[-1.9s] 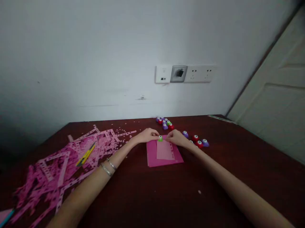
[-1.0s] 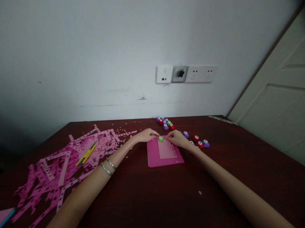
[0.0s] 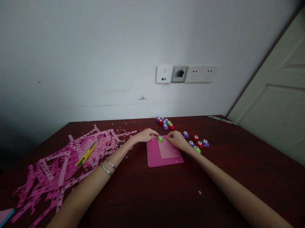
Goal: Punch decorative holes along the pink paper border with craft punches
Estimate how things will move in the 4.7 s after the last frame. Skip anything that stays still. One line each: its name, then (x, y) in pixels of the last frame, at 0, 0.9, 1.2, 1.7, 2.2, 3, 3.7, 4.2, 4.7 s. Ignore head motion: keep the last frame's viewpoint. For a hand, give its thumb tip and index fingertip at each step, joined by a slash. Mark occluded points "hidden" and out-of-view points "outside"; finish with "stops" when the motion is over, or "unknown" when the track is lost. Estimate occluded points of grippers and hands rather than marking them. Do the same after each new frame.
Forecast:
left hand: (153, 138)/(160, 137) (164, 138)/(156, 140) (162, 139)/(157, 141) stops
right hand: (168, 138)/(168, 141) (160, 132)/(167, 140) (158, 137)/(167, 141) (157, 138)/(166, 140) (158, 138)/(166, 140) (158, 137)/(168, 140) (169, 139)/(169, 139) (168, 140)/(167, 139) (168, 143)/(167, 141)

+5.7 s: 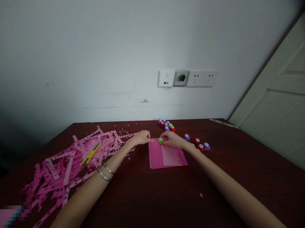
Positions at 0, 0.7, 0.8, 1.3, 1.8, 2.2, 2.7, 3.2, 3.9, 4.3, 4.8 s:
green craft punch: (161, 141) (178, 132) (189, 129) (203, 134) stops
left hand: (154, 141)/(150, 141) (154, 145)/(146, 145) (153, 145)/(146, 145) (153, 146)/(146, 146) (153, 144)/(147, 146) (155, 135)/(152, 137) (167, 131)/(166, 131) (166, 132)/(169, 129) (169, 132)/(167, 132) stops
right hand: (162, 143)/(160, 140) (179, 134)/(179, 131) (189, 131)/(190, 130) (202, 136)/(203, 134) (189, 129)/(189, 131) (175, 139)/(175, 143) (175, 139)/(175, 142) (175, 139)/(175, 141) (175, 139)/(175, 142) (175, 137)/(174, 139) (178, 134)/(176, 135)

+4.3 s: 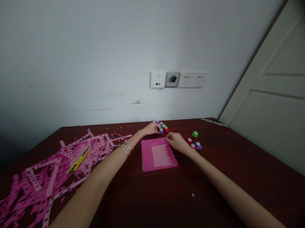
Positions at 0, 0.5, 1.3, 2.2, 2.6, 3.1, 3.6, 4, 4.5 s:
purple craft punch: (161, 131) (161, 130) (153, 139) (154, 141) stops
left hand: (161, 134)/(161, 132) (161, 133)/(160, 133) (153, 142)/(153, 140) (154, 144)/(154, 142) (154, 144)/(154, 139) (150, 145)/(148, 146) stops
right hand: (168, 138)/(167, 140) (170, 135)/(169, 136) (169, 137)/(168, 138) (166, 145)/(166, 144) (164, 148)/(164, 147) (161, 146)/(162, 148) stops

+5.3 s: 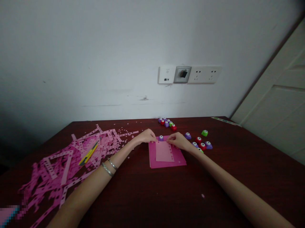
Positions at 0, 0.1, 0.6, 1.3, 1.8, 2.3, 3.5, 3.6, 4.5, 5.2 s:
right hand: (168, 141)/(168, 144) (168, 141)/(168, 144) (168, 141)/(168, 144) (168, 140)/(168, 143) (167, 139)/(167, 142) (167, 138)/(166, 140) (167, 138)/(167, 139) (167, 137)/(167, 138) (163, 142)/(162, 138) (163, 141)/(161, 138)

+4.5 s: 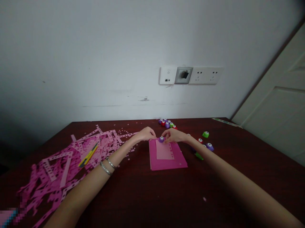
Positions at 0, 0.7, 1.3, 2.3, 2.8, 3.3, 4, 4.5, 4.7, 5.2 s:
left hand: (155, 138)/(156, 140) (157, 142)/(156, 143) (158, 140)/(156, 142) (158, 139)/(154, 141) (163, 134)/(158, 139) (165, 139)/(159, 142) (164, 140)/(158, 142) (164, 139)/(156, 142) (164, 137)/(157, 141) (159, 143)/(157, 144)
right hand: (164, 143)/(162, 139) (164, 143)/(161, 139) (166, 139)/(166, 141) (165, 137)/(167, 140) (162, 137)/(165, 140) (163, 140)/(167, 141) (164, 141)/(166, 142) (162, 139)/(170, 143) (165, 136)/(171, 141) (169, 140)/(168, 139)

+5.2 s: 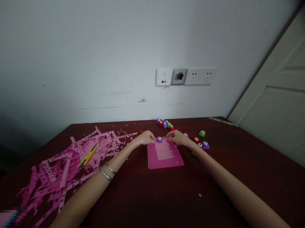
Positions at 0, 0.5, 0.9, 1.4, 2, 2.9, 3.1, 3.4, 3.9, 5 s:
purple craft punch: (159, 139) (159, 139) (159, 139) (159, 139) (185, 123) (213, 136) stops
left hand: (156, 143)/(155, 144) (157, 144)/(156, 146) (156, 142)/(152, 145) (155, 140)/(152, 144) (155, 139)/(152, 143) (153, 140)/(153, 142) (151, 138)/(150, 141) (149, 138)/(148, 140) (148, 137)/(150, 139) (147, 130)/(150, 128)
right hand: (167, 140)/(166, 139) (168, 143)/(167, 142) (170, 140)/(170, 140) (159, 141)/(159, 137) (184, 125)/(185, 125) (213, 138)/(214, 137) (216, 137)/(215, 133) (196, 130)/(195, 129) (177, 143)/(176, 145) (171, 130)/(174, 129)

